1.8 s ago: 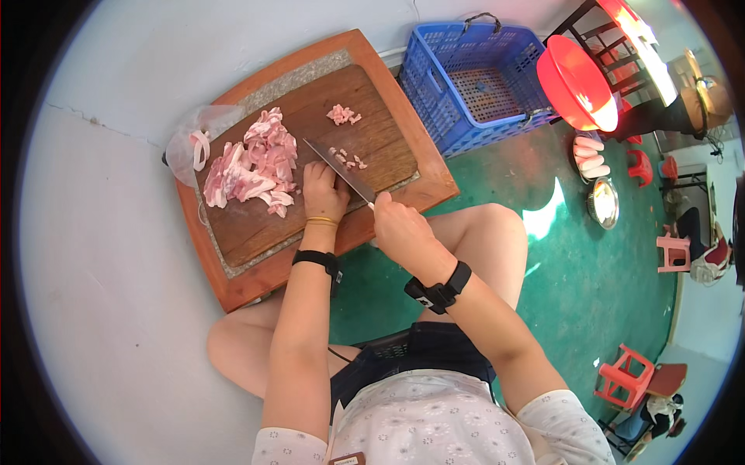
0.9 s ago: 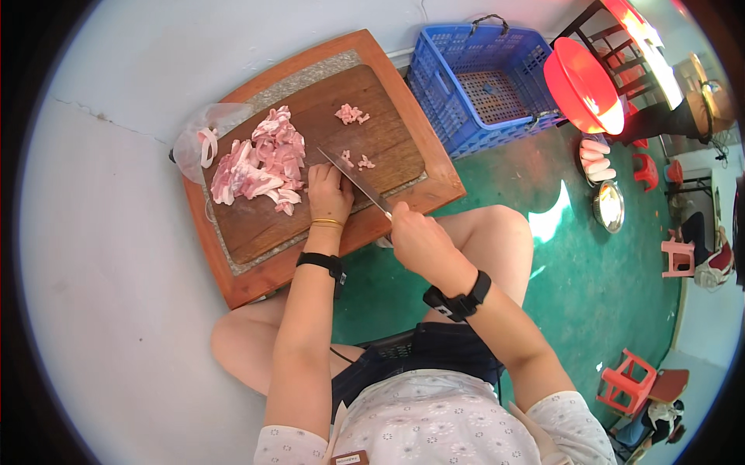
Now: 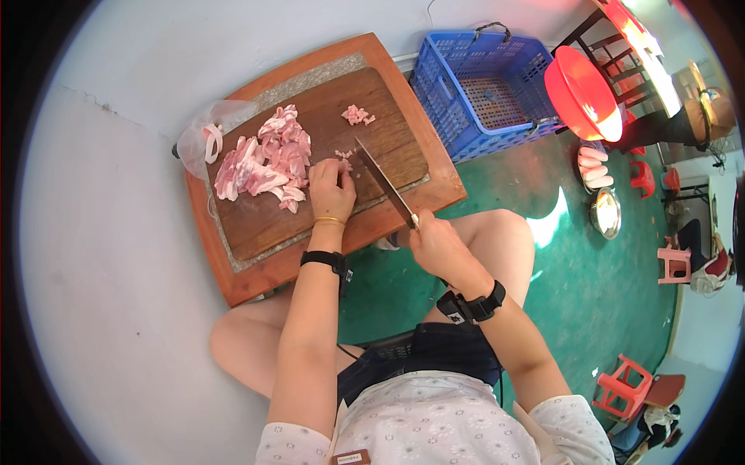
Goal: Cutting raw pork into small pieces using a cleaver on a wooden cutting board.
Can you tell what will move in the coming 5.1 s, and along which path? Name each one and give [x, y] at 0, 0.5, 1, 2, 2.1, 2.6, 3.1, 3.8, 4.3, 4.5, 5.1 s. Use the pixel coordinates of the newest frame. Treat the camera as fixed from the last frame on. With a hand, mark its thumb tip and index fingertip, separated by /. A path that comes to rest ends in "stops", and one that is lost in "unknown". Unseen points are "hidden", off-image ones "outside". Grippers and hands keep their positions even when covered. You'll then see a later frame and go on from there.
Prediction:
steel cleaver: [383, 179] [364, 185] [349, 179] [345, 175] [354, 184] [349, 180] [345, 175] [359, 184] [343, 176] [362, 187] [369, 188]
left hand: [344, 172]/[343, 168] [342, 173]/[342, 167] [339, 177]/[340, 169] [340, 178]/[343, 170] [337, 178]/[338, 170] [338, 175]/[337, 172] [339, 179]/[340, 171] [333, 176]/[333, 175] [338, 179]/[339, 176] [334, 178]/[335, 172] [304, 178]/[302, 175]
right hand: [413, 233]/[422, 229] [408, 233]/[417, 229] [395, 221]/[400, 219] [391, 217]/[393, 214] [400, 228]/[404, 224] unknown

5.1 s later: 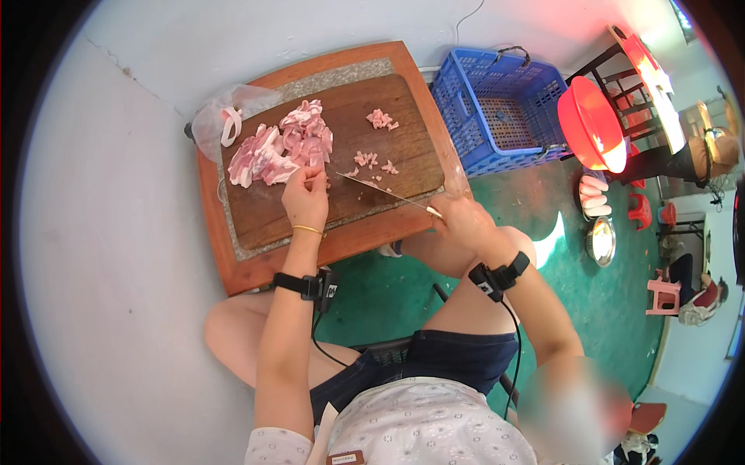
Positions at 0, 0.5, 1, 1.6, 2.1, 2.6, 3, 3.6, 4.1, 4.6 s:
steel cleaver: [385, 192] [389, 133] [419, 144] [392, 170] [387, 175] [392, 174] [401, 175] [404, 184] [392, 194] [389, 194]
bunch of diced pork: [369, 162] [390, 130] [382, 127] stops
fat-edged pork slice: hidden hidden hidden [310, 191] [302, 179] [296, 146] [363, 166] [365, 172] stops
left hand: [321, 174]/[319, 171] [319, 175]/[317, 168] [394, 145]/[394, 137] [298, 171]/[296, 163] [307, 181]/[306, 174] [290, 141]/[296, 144] [366, 178]/[369, 167] [357, 166]/[362, 156] [354, 174]/[354, 165] [364, 187]/[368, 182]
right hand: [436, 218]/[439, 211] [443, 163]/[446, 154] [457, 162]/[455, 148] [432, 208]/[435, 207] [417, 218]/[423, 213] [420, 219]/[423, 212] [422, 223]/[425, 214] [421, 243]/[423, 228] [406, 255]/[409, 239] [399, 256]/[405, 242]

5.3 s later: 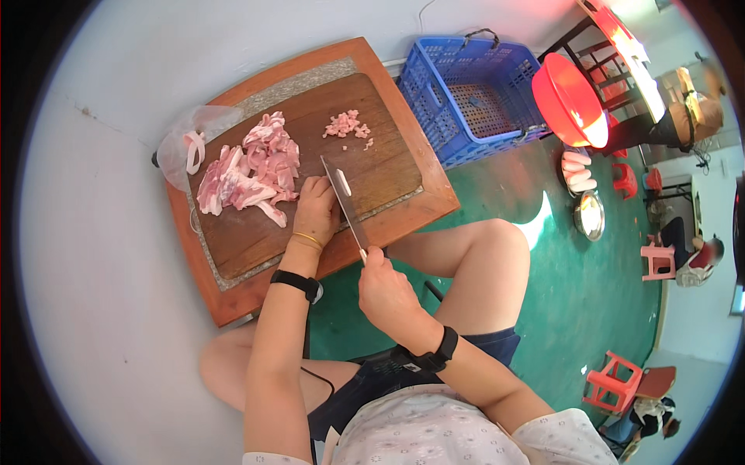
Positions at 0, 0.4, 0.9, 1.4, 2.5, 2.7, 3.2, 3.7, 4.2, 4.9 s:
steel cleaver: [343, 203] [340, 188] [357, 203] [343, 187] [354, 191] [350, 194] [335, 173] [361, 193] [339, 190] [368, 203]
left hand: [335, 200]/[341, 187] [334, 197]/[342, 182] [335, 189]/[335, 184] [337, 192]/[340, 185] [327, 180]/[329, 173] [329, 180]/[331, 174] [327, 186]/[334, 174] [329, 179]/[330, 171] [326, 187]/[332, 176] [326, 179]/[325, 174]
right hand: [365, 277]/[375, 259] [365, 253]/[372, 246] [383, 270]/[394, 266] [370, 253]/[379, 247] [377, 257]/[389, 253] [375, 258]/[386, 254] [365, 235]/[373, 228] [386, 256]/[397, 252] [374, 252]/[382, 247] [399, 269]/[408, 264]

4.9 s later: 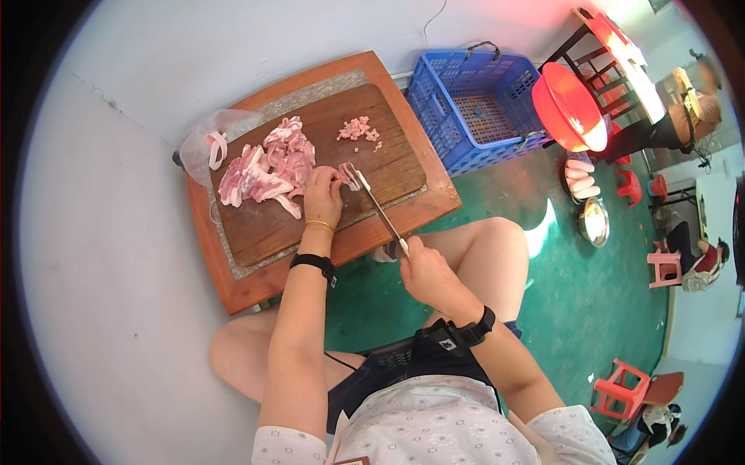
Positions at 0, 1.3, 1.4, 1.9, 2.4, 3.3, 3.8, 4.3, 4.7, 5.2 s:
steel cleaver: [375, 200] [360, 190] [369, 193] [350, 175] [382, 208] [349, 183] [365, 188] [360, 196] [372, 185] [369, 194]
left hand: [337, 180]/[336, 175] [333, 179]/[336, 173] [335, 180]/[337, 174] [339, 187]/[346, 180] [338, 184]/[334, 180] [331, 183]/[336, 177] [331, 181]/[331, 175] [296, 208]/[284, 204] [300, 197]/[297, 189] [281, 184]/[276, 179]
right hand: [403, 261]/[412, 257] [394, 240]/[399, 235] [396, 241]/[403, 238] [378, 227]/[386, 223] [408, 259]/[415, 254] [378, 233]/[386, 230] [393, 240]/[401, 238] [392, 239]/[398, 238] [405, 230]/[404, 223] [403, 236]/[410, 236]

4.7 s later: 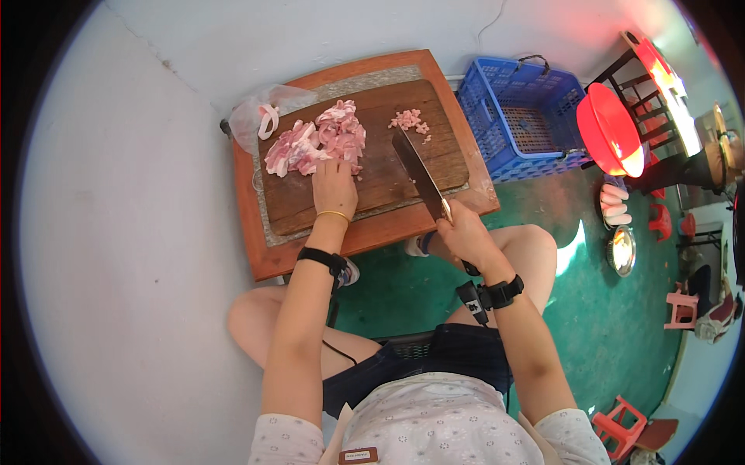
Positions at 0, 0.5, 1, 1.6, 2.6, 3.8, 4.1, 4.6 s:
steel cleaver: [419, 174] [415, 182] [421, 181] [411, 185] [395, 184] [385, 177] [402, 199] [394, 188]
fat-edged pork slice: [328, 160] [324, 156] [387, 169] stops
left hand: [347, 177]/[345, 168] [330, 160]/[326, 155] [382, 176]/[373, 165] [376, 159]/[370, 152] [377, 179]/[381, 172] stops
right hand: [445, 222]/[445, 216] [441, 228]/[448, 229] [444, 231]/[452, 230] [424, 236]/[434, 236] [411, 241]/[422, 241] [407, 233]/[416, 227] [423, 253]/[434, 249] [415, 244]/[425, 242]

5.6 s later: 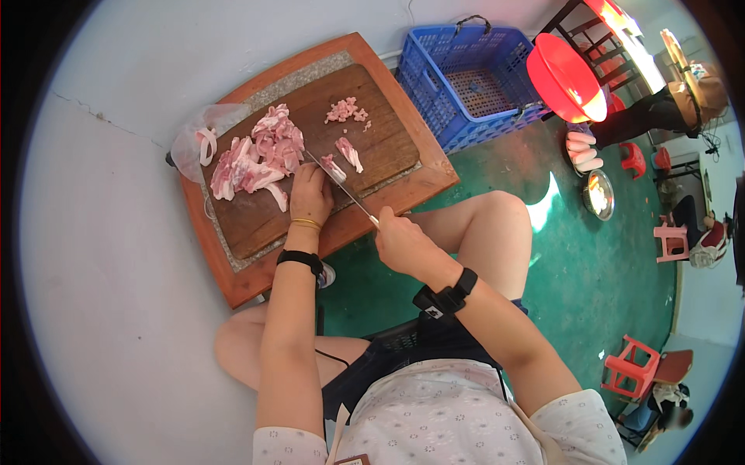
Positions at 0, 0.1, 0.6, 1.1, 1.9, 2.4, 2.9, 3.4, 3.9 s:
steel cleaver: [339, 184] [348, 190] [346, 189] [340, 185] [365, 198] [351, 190] [347, 186] [344, 187] [377, 184]
right hand: [383, 236]/[389, 228] [389, 240]/[397, 233] [391, 239]/[400, 236] [380, 233]/[390, 228] [405, 247]/[414, 243] [396, 235]/[406, 231] [391, 228]/[400, 226] [383, 231]/[392, 226] [416, 236]/[423, 230]

